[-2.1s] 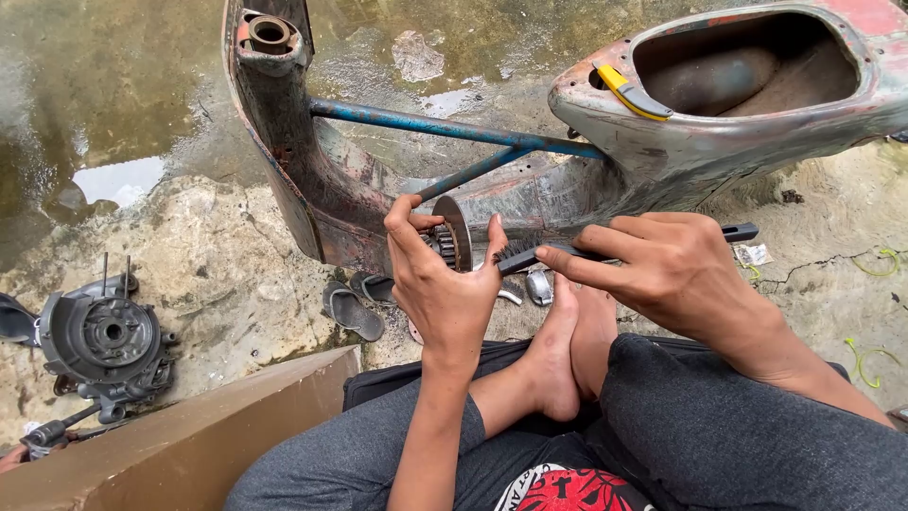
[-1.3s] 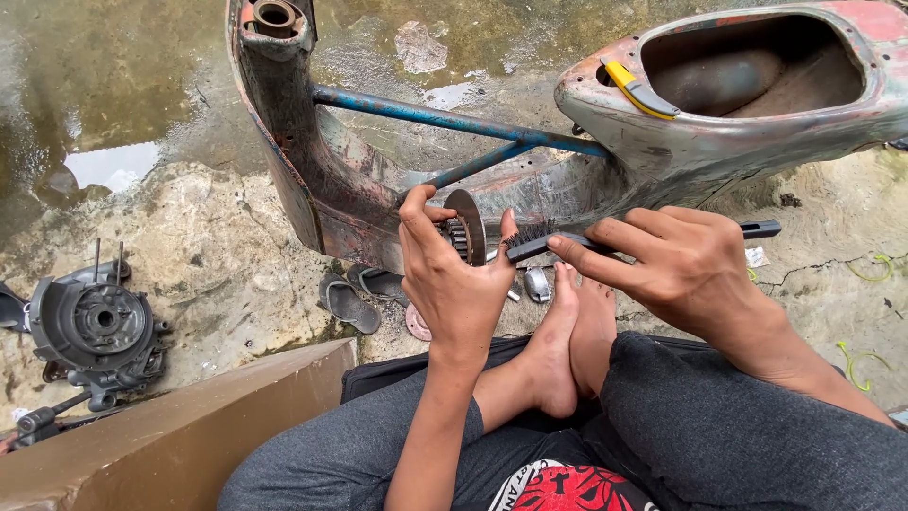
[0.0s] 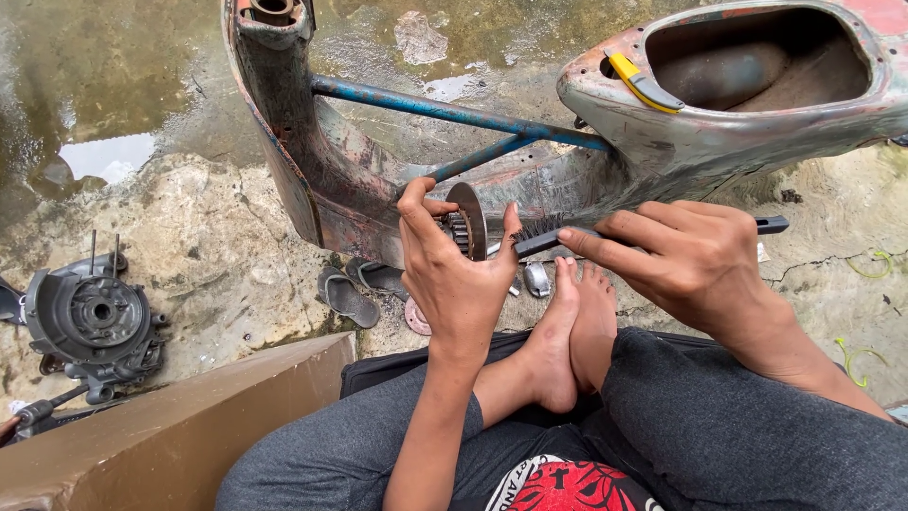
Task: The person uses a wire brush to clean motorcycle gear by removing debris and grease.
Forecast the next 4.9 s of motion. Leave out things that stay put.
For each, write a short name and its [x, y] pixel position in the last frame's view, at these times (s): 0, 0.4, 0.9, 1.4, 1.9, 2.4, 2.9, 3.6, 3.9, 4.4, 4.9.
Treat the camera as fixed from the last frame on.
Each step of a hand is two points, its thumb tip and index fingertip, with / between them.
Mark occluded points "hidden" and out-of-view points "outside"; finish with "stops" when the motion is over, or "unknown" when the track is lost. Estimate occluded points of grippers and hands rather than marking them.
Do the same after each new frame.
round metal clutch gear plate: [463, 224] [458, 222] [456, 223] [453, 223] [495, 247] [475, 242] [517, 262] [530, 241] [467, 256] [417, 292] [393, 316]
black wire brush: [643, 237] [640, 238] [639, 239] [639, 238] [590, 237] [578, 238] [596, 219] [594, 323] [622, 287] [494, 268] [444, 254]
left hand: [511, 209]/[429, 177] [506, 211]/[424, 178] [502, 211]/[422, 176] [498, 208]/[418, 178] [459, 205]/[475, 206] [395, 223]/[441, 199] [437, 275]/[464, 238] [464, 206]/[515, 190] [376, 224]/[437, 160] [330, 273]/[397, 213] [331, 293]/[381, 236]
right hand: [602, 241]/[572, 233] [602, 245]/[571, 237] [604, 244]/[568, 238] [600, 247]/[571, 240] [576, 252]/[559, 222] [567, 261]/[544, 229] [550, 270]/[561, 218] [576, 333]/[567, 317] [654, 312]/[621, 287] [463, 310]/[485, 287] [413, 270]/[405, 267]

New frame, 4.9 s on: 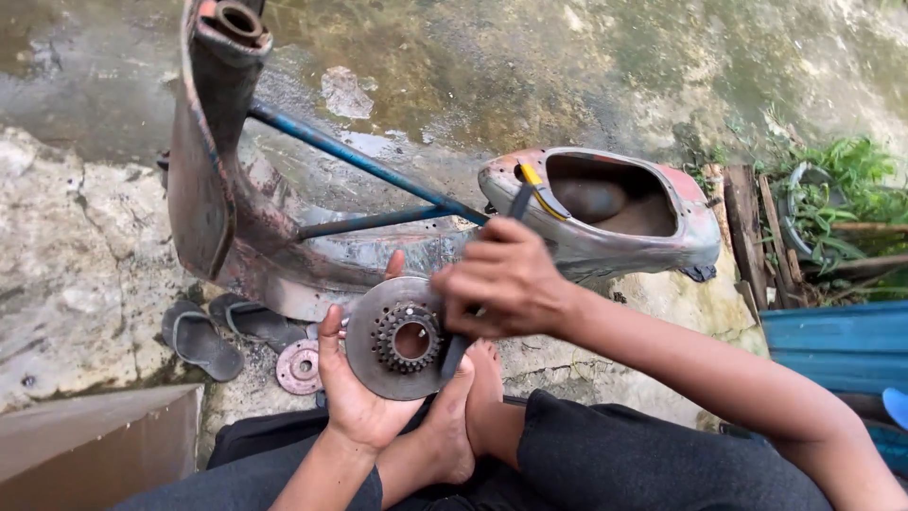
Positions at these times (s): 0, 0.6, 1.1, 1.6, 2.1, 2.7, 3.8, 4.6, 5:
round metal clutch gear plate: [404, 338] [409, 350] [418, 353] [420, 355] [421, 354] [423, 358] [424, 360] stops
black wire brush: [487, 281] [484, 300] [515, 252] [500, 315] [507, 289] [502, 315] [505, 310] [503, 320] [507, 323]
left hand: [339, 306]/[399, 255] [358, 329]/[414, 263] [366, 327]/[425, 264] [367, 328]/[430, 271] [371, 327]/[435, 272] [375, 329]/[437, 279] [375, 328]/[440, 281] [382, 332]/[445, 284] [385, 329]/[445, 284]
right hand: [447, 292]/[444, 288] [449, 319]/[444, 318] [482, 263]/[485, 263] [462, 335]/[472, 343] [471, 293]/[476, 312] [460, 340]/[477, 353] [464, 323]/[474, 347] [459, 346]/[475, 351] [465, 357]/[488, 360]

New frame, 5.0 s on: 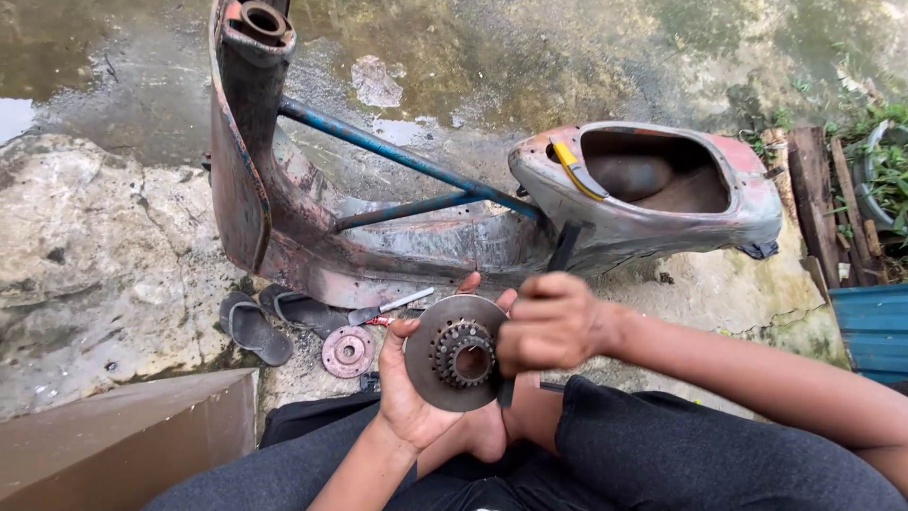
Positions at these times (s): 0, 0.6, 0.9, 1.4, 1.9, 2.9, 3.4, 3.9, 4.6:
round metal clutch gear plate: [460, 352] [461, 357] [459, 353] [464, 356] [460, 353] [460, 358] [443, 342] [459, 352] [479, 355]
black wire brush: [536, 315] [544, 293] [553, 275] [530, 331] [542, 290] [542, 250] [513, 251] [492, 269] [505, 250]
left hand: [415, 320]/[474, 276] [413, 323]/[472, 278] [411, 322]/[470, 279] [421, 327]/[477, 282] [414, 326]/[470, 276] [413, 329]/[473, 282] [400, 312]/[441, 266] [410, 309]/[472, 301] [450, 306]/[503, 303]
right hand: [493, 348]/[516, 352] [505, 299]/[511, 322] [505, 290]/[524, 296] [492, 354]/[506, 358] [497, 309]/[509, 317] [500, 252]/[502, 247] [473, 255]/[477, 233] [463, 246]/[471, 234] [468, 267]/[474, 261]

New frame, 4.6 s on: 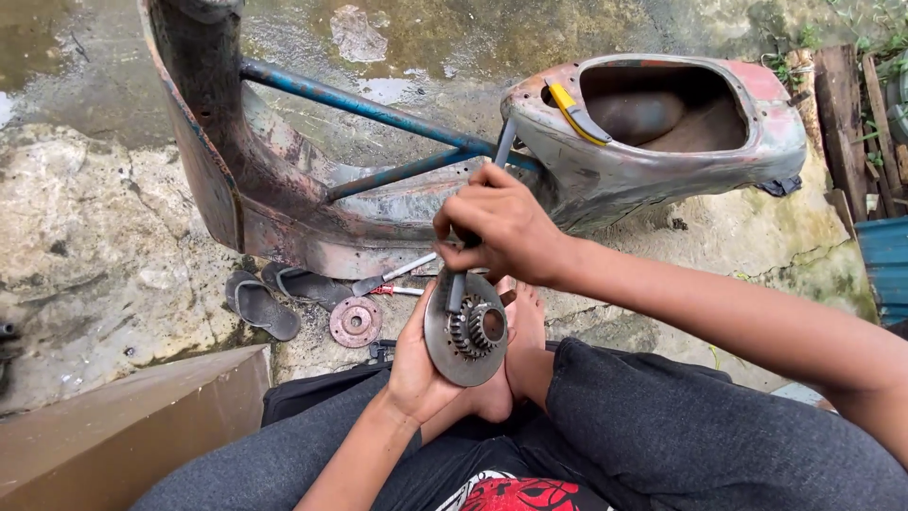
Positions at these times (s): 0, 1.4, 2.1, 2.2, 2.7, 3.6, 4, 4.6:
round metal clutch gear plate: [467, 328] [458, 271] [421, 258] [422, 257] [420, 251] [391, 260] [357, 261] [356, 268]
black wire brush: [481, 217] [795, 349] [677, 315] [677, 318] [689, 338] [632, 275] [622, 254] [612, 258]
left hand: [433, 280]/[489, 272] [414, 225]/[450, 189] [361, 217]/[395, 177] [362, 216]/[396, 175] [360, 210]/[395, 169] [331, 221]/[360, 177] [295, 242]/[309, 191] [301, 249]/[313, 206]
right hand: [444, 239]/[447, 232] [795, 304]/[827, 299] [675, 276]/[677, 271] [674, 277]/[676, 273] [686, 297]/[689, 295] [646, 243]/[647, 246] [638, 228]/[648, 226] [624, 233]/[632, 229]

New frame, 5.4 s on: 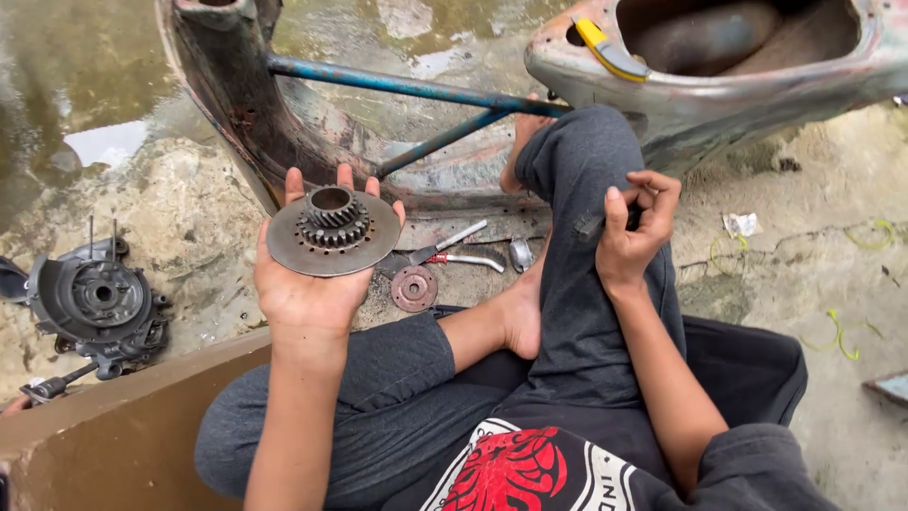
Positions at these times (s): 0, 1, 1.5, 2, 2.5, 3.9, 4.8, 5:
round metal clutch gear plate: [333, 231] [331, 230] [346, 214] [355, 216] [355, 230] [377, 237] stops
black wire brush: [606, 220] [469, 196] [415, 200] [372, 203] [371, 217] [385, 224] stops
scraper with silver tubular handle: [447, 243] [447, 243] [447, 243] [447, 243] [415, 214] [451, 178] [446, 174] [440, 170]
left hand: [272, 212]/[290, 175] [278, 217]/[324, 173] [287, 188]/[339, 171] [318, 211]/[362, 185] [317, 223]/[359, 202] [338, 236]/[373, 207] [343, 227]/[380, 202] [342, 228]/[380, 201]
right hand: [616, 190]/[633, 176] [476, 191]/[479, 151] [387, 205]/[384, 174] [464, 248]/[466, 236] [472, 251]/[468, 243] [500, 223]/[501, 219] [498, 225]/[500, 219] [490, 214]/[501, 228]

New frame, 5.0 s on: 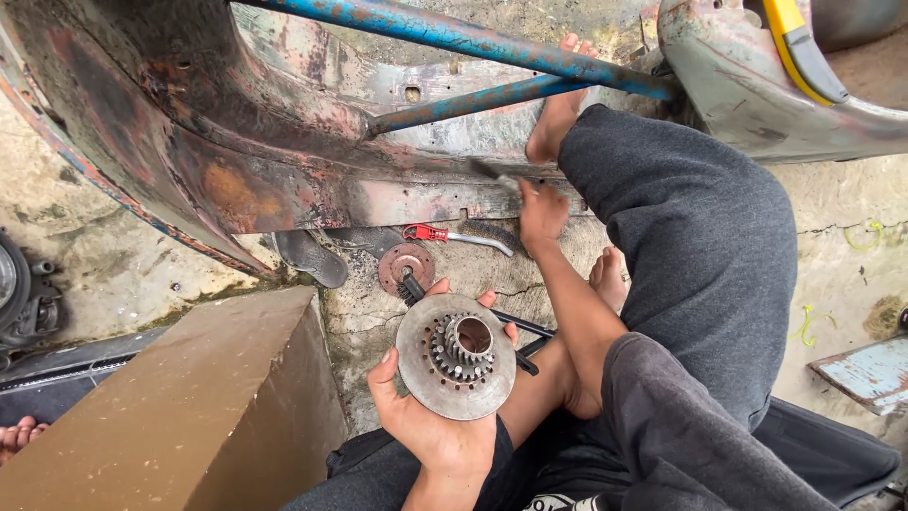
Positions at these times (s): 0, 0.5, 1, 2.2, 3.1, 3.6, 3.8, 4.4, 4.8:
round metal clutch gear plate: [455, 355] [461, 358] [463, 360] [448, 371] [458, 374] [465, 369] [471, 367] [468, 363] [470, 359]
black wire brush: [467, 326] [469, 329] [472, 330] [457, 330] [473, 340] [480, 337] [486, 337] [491, 329] [496, 328]
scraper with silver tubular handle: [508, 182] [443, 170] [393, 176] [371, 181] [390, 180] [421, 158] [419, 153] [413, 128] [404, 120]
left hand: [391, 349]/[441, 281] [396, 354]/[447, 286] [398, 360]/[446, 289] [382, 381]/[428, 295] [387, 377]/[437, 299] [395, 370]/[446, 296] [401, 365]/[454, 289] stops
right hand: [522, 183]/[530, 197] [456, 195]/[461, 180] [401, 205]/[406, 178] [362, 180]/[378, 166] [378, 172]/[378, 176] [416, 153]/[415, 158] [420, 147]/[418, 152] [405, 124]/[404, 129] [390, 117]/[394, 122]

